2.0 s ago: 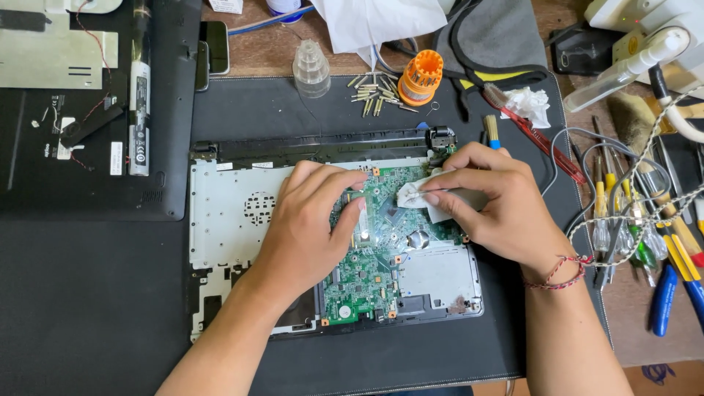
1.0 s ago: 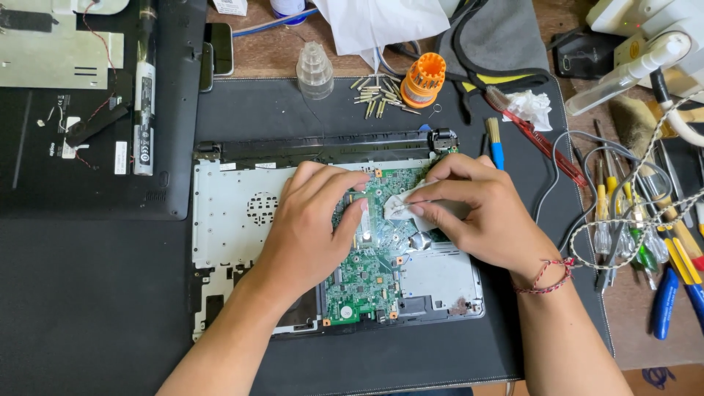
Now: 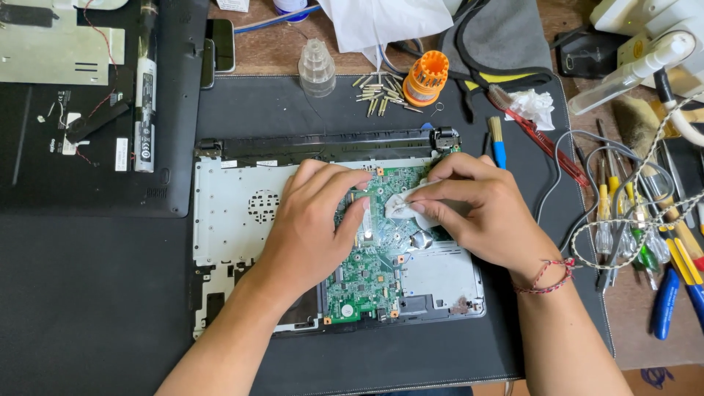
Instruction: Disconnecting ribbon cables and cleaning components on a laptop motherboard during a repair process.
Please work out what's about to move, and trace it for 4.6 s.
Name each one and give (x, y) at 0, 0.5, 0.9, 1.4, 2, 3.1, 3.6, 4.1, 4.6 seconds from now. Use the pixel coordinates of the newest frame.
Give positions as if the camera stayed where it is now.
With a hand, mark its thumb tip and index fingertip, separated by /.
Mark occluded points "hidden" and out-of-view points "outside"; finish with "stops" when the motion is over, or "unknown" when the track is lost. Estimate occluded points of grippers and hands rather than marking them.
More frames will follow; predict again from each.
white cleaning tissue: (406, 207) (416, 202) (422, 202) (416, 202) (500, 133) (376, 182) (402, 174) (552, 86) (563, 74)
metal tweezers: (422, 200) (433, 196) (438, 195) (433, 195) (536, 139) hidden hidden (596, 117) (489, 164)
left hand: (366, 200)/(371, 178) (365, 200)/(372, 177) (366, 199)/(371, 178) (366, 200)/(371, 178) (367, 202)/(371, 179) (358, 192)/(343, 191) (393, 229)/(393, 184) (360, 190)/(363, 157) (382, 210)/(381, 188)
right hand: (415, 205)/(408, 201) (428, 199)/(420, 195) (431, 200)/(425, 196) (428, 201)/(421, 196) (519, 129)/(515, 123) (385, 211)/(389, 185) (403, 191)/(409, 181) (560, 108)/(607, 86) (464, 154)/(465, 162)

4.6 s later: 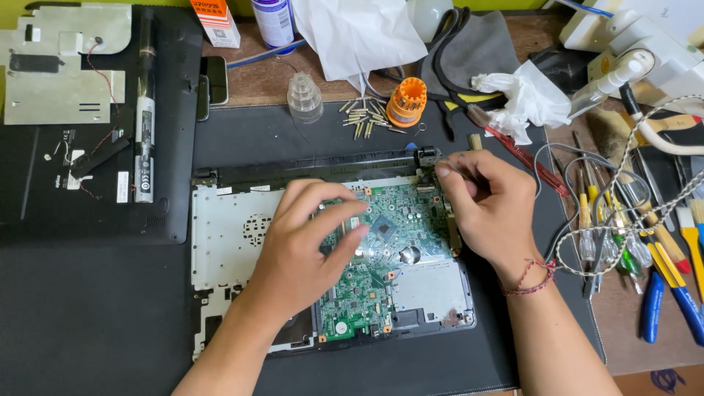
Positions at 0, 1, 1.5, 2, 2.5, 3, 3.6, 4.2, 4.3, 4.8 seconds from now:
metal tweezers: (471, 179) (471, 178) (471, 178) (472, 179) (466, 211) (454, 210) (458, 206) (432, 236) stops
small black sticker: (409, 254) (409, 254) (412, 257) (408, 247) (403, 233) (402, 240) (389, 229) hidden hidden hidden
left hand: (369, 228)/(367, 207) (408, 266)/(412, 239) (409, 268)/(410, 251) (401, 248)/(399, 243) (385, 235)/(402, 239) (383, 233)/(401, 237) (374, 234)/(380, 242) (388, 271)/(373, 278) (388, 268)/(378, 274) (382, 264)/(373, 274)
right hand: (446, 170)/(448, 178) (447, 168)/(441, 171) (445, 170)/(439, 171) (446, 168)/(440, 172) (410, 219)/(396, 220) (406, 235)/(403, 235) (419, 228)/(413, 225) (413, 267)/(418, 246) stops

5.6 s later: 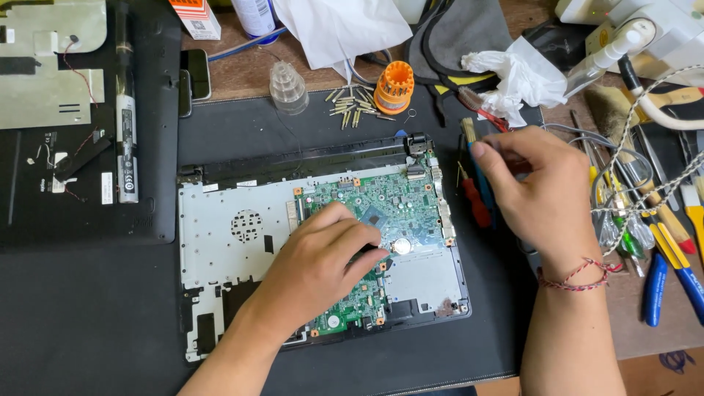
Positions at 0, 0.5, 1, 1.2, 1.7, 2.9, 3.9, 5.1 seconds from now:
metal tweezers: (437, 187) (451, 157) stops
silver coin cell battery: (401, 246) (401, 246) (401, 246) (401, 246) (403, 244) (403, 245) (403, 245) (407, 232)
left hand: (386, 255)/(373, 247) (388, 257)/(379, 250) (385, 256)/(382, 240) (385, 251)/(387, 244) (359, 248)/(391, 247) (373, 235)/(383, 235) (381, 241)/(385, 211) (367, 223)/(389, 183)
right hand: (479, 149)/(480, 152) (444, 163)/(462, 145) (411, 247)/(411, 235) (408, 255)/(408, 237) (403, 257)/(405, 245) (415, 257)/(406, 244) (413, 259)/(408, 245) (415, 244)/(414, 233)

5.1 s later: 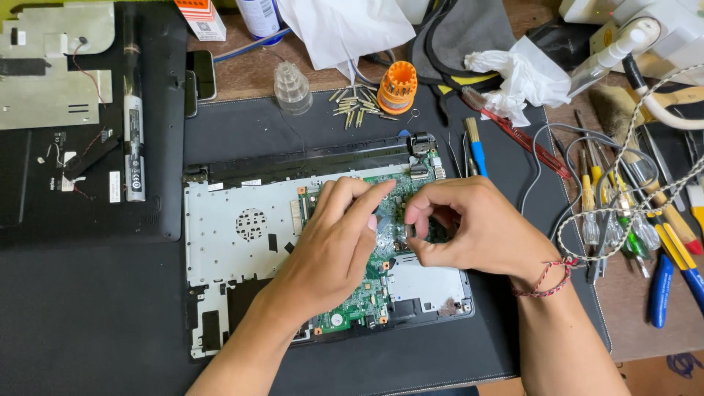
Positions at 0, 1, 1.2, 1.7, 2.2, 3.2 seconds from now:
silver coin cell battery: (410, 231) (391, 220) (390, 220) (347, 195) (79, 158) (77, 138)
left hand: (370, 222)/(392, 183) (385, 223)/(390, 218) (381, 222)/(386, 218) (346, 198)/(342, 182) (84, 161)/(54, 151) (72, 135)/(62, 128)
right hand: (417, 243)/(417, 233) (401, 232)/(392, 219) (391, 234)/(388, 213) (403, 205)/(405, 185) (409, 190)/(412, 186) (418, 184)/(419, 182)

